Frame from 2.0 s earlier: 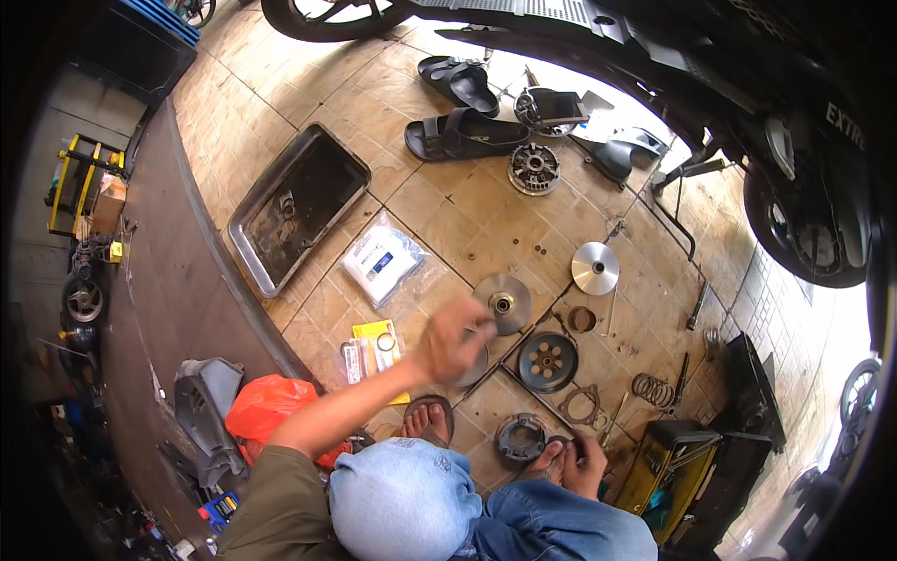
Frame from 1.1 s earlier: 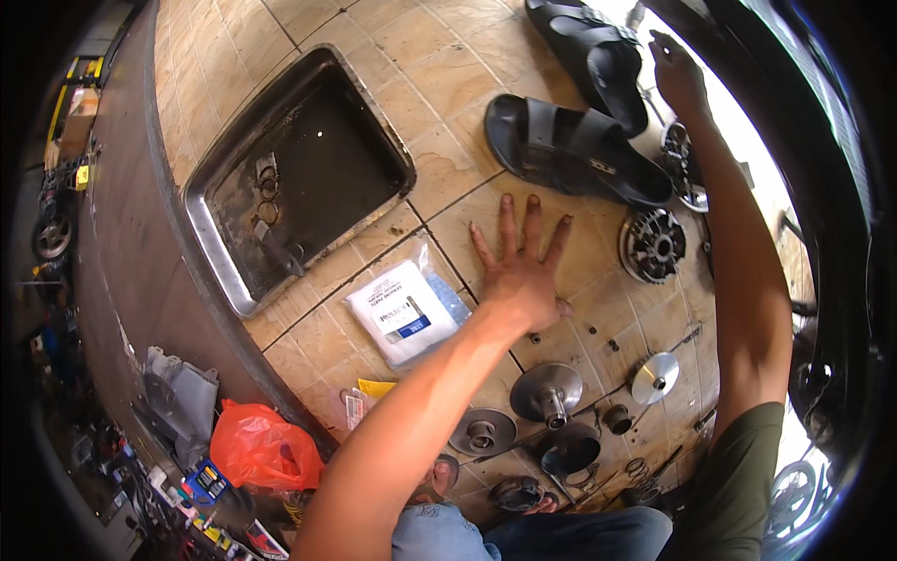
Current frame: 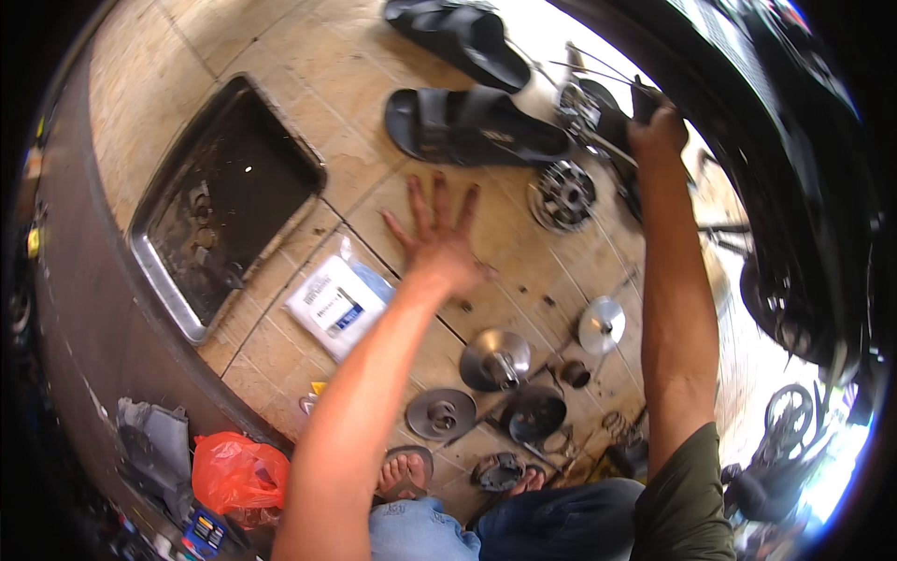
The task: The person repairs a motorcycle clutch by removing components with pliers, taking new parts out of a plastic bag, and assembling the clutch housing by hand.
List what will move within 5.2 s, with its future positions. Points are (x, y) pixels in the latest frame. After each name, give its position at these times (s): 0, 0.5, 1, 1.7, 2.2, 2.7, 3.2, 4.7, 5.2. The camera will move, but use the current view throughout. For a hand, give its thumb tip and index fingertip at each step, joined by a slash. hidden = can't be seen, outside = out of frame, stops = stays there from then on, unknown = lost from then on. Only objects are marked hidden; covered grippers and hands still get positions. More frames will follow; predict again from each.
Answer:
long screwdriver with dark handle: (634, 90) (665, 409) (621, 493) (554, 509) (554, 506) (523, 489) (532, 493) (556, 500) (550, 513)
thin metal rod: (589, 70) (619, 371) hidden hidden hidden hidden hidden hidden hidden
left hand: (492, 273)/(468, 188) (472, 231)/(457, 181) (484, 478)/(498, 464) (510, 462)/(521, 441) (508, 460)/(518, 438) (511, 460)/(515, 439) (516, 461)/(523, 442) stops
right hand: (635, 93)/(650, 85) (670, 406)/(666, 401) (630, 490)/(630, 472) (560, 523)/(564, 508) (560, 516)/(565, 503) (521, 506)/(523, 498) (528, 517)/(534, 499) (567, 517)/(564, 505) (561, 530)/(552, 506)

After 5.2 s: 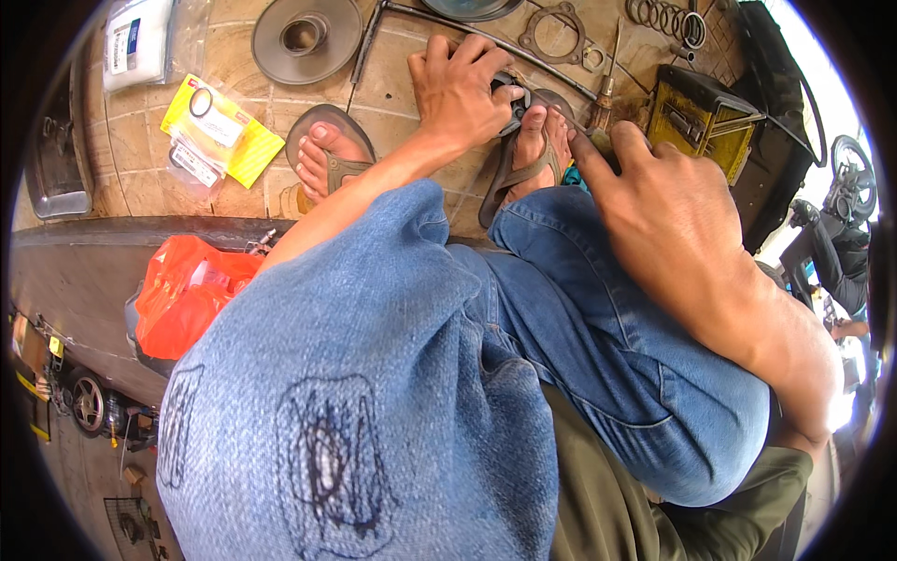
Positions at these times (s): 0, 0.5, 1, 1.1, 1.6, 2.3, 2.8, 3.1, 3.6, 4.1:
long screwdriver with dark handle: (579, 133) (599, 158) (579, 157) (579, 156) (577, 152) (597, 151) (590, 149) (721, 155) (514, 60) (561, 86)
left hand: (512, 90)/(508, 66) (510, 88)/(504, 60) (506, 86)/(502, 59) (507, 87)/(502, 58) (505, 88)/(503, 57) (508, 88)/(502, 63) (503, 86)/(493, 61) (507, 87)/(489, 49) (488, 61)/(496, 43) (484, 83)/(498, 69)
right hand: (625, 189)/(587, 133) (635, 217)/(619, 171) (598, 207)/(587, 169) (599, 208)/(589, 170) (596, 210)/(587, 166) (614, 183)/(602, 149) (627, 198)/(616, 157) (725, 218)/(731, 171) (513, 94)/(535, 71) (531, 105)/(536, 96)

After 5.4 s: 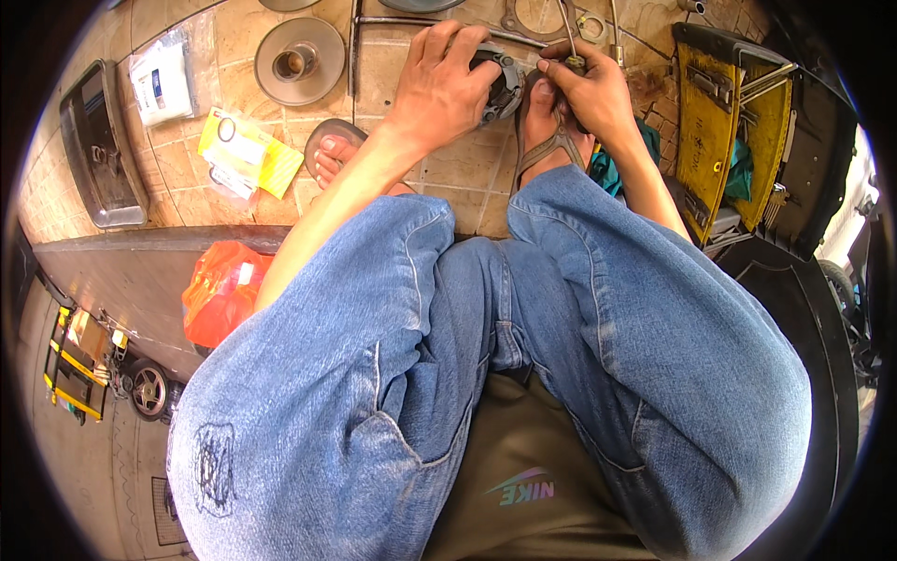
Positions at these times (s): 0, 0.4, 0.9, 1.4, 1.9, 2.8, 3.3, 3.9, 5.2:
long screwdriver with dark handle: (572, 50) (568, 52) (527, 48) (561, 38) (520, 30) (600, 79) (589, 96) (569, 91) (544, 56)
left hand: (482, 85)/(492, 72) (478, 93)/(482, 76) (480, 81)/(484, 65) (480, 81)/(482, 66) (484, 73)/(483, 61) (476, 76)/(485, 59) (492, 79)/(453, 39) (517, 68)/(496, 36) (504, 62)/(481, 40)
right hand: (542, 63)/(545, 56) (539, 69)/(541, 58) (497, 78)/(497, 69) (522, 64)/(523, 56) (512, 64)/(518, 52) (635, 113)/(608, 77) (610, 130)/(589, 92) (604, 145)/(579, 107) (680, 124)/(619, 60)

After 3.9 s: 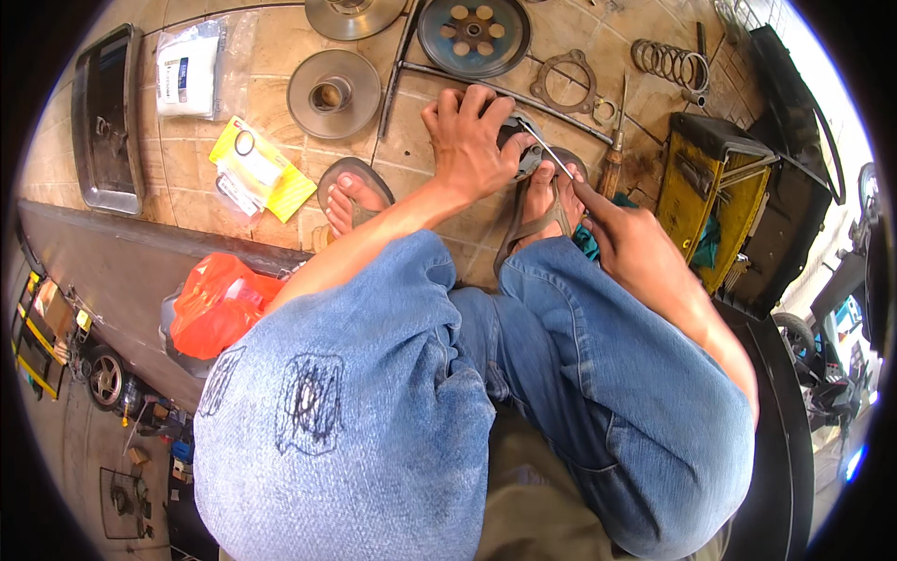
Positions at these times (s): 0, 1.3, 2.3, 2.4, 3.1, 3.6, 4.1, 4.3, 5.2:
long screwdriver with dark handle: (575, 180) (598, 197) stops
round clutch shoe assembly: (510, 146) (496, 143) (489, 138) stops
three-lobed clutch retaining plate: (565, 83) (565, 83) (569, 65) (583, 79) (485, 146) (487, 140) (488, 137) stops
left hand: (525, 139)/(512, 105) (514, 130)/(497, 107) (432, 134)/(425, 113) (448, 138)/(442, 106) (456, 162)/(448, 181) (462, 163)/(451, 173) (460, 167)/(455, 169) (462, 167)/(459, 170) (462, 164)/(461, 174)
right hand: (593, 224)/(576, 187) (662, 241)/(630, 189) (592, 68)/(601, 61) (607, 78)/(615, 68) (522, 140)/(520, 157) (523, 140)/(530, 144) (519, 128)/(537, 129) (522, 125)/(539, 123) (519, 125)/(536, 121)

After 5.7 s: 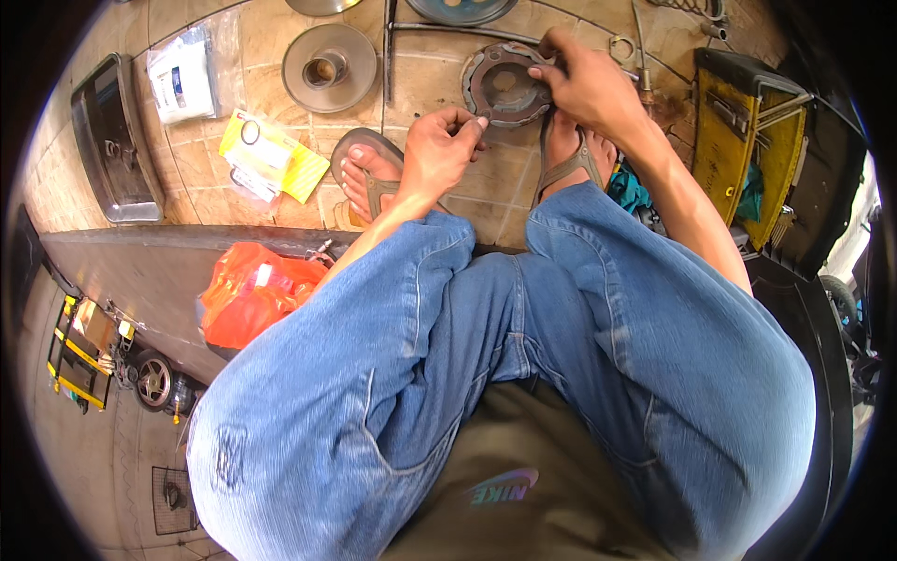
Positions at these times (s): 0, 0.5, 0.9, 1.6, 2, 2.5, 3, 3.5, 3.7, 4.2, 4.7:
three-lobed clutch retaining plate: (507, 86) (502, 86) (498, 77) (504, 68) stops
black socket tool with chrome end: hidden hidden hidden hidden hidden (523, 62) (424, 128) (409, 109) (385, 99) (416, 84) (483, 48)
teal rag: (750, 194) (750, 194) (750, 194) (750, 194) (750, 194) (750, 194) (750, 194) (738, 242) (750, 255) (760, 247) (787, 222)
left hand: (482, 125)/(477, 133) (481, 123)/(486, 70) (459, 116)/(461, 63) (330, 202)/(349, 174) (397, 229)/(405, 198) (490, 115)/(513, 52) (424, 131)/(423, 122) (403, 104)/(398, 98) (380, 94)/(374, 88) (403, 92)/(398, 72) (489, 54)/(489, 30)
right hand: (531, 69)/(552, 53) (510, 66)/(529, 55) (565, 81)/(563, 54) outside unknown

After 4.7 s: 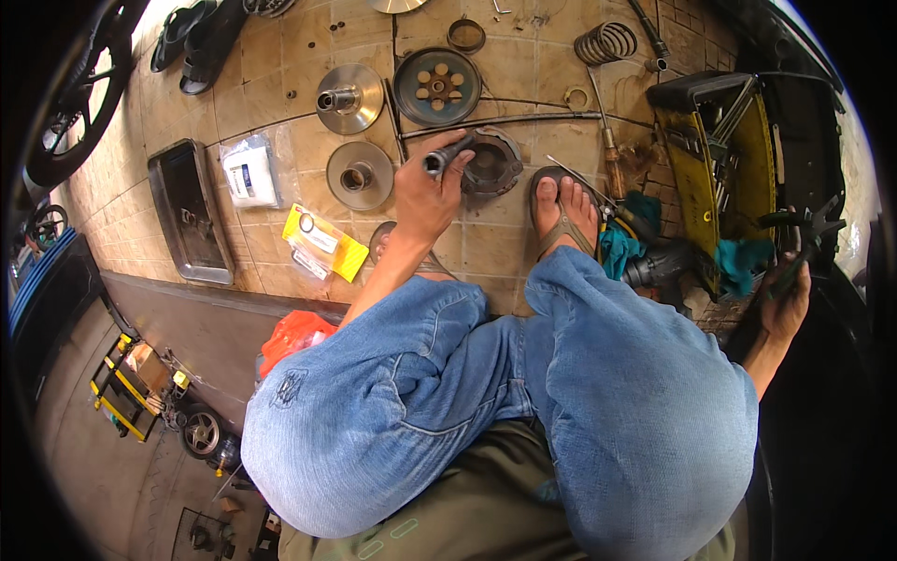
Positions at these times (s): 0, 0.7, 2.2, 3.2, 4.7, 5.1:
black socket tool with chrome end: (450, 153) hidden (459, 224) (494, 203) stops
pliers with black and green handles: (802, 241) (498, 163) outside (476, 136) (483, 152) (513, 119)
left hand: (472, 150)/(469, 131) (495, 145)/(491, 124) (453, 241)/(456, 217) (376, 118)/(461, 92) (467, 143)/(486, 133) (482, 160)/(488, 149)
right hand: (794, 270)/(787, 247) (546, 181)/(483, 160) outside (475, 162)/(468, 124) (498, 150)/(491, 133) (504, 152)/(507, 132)

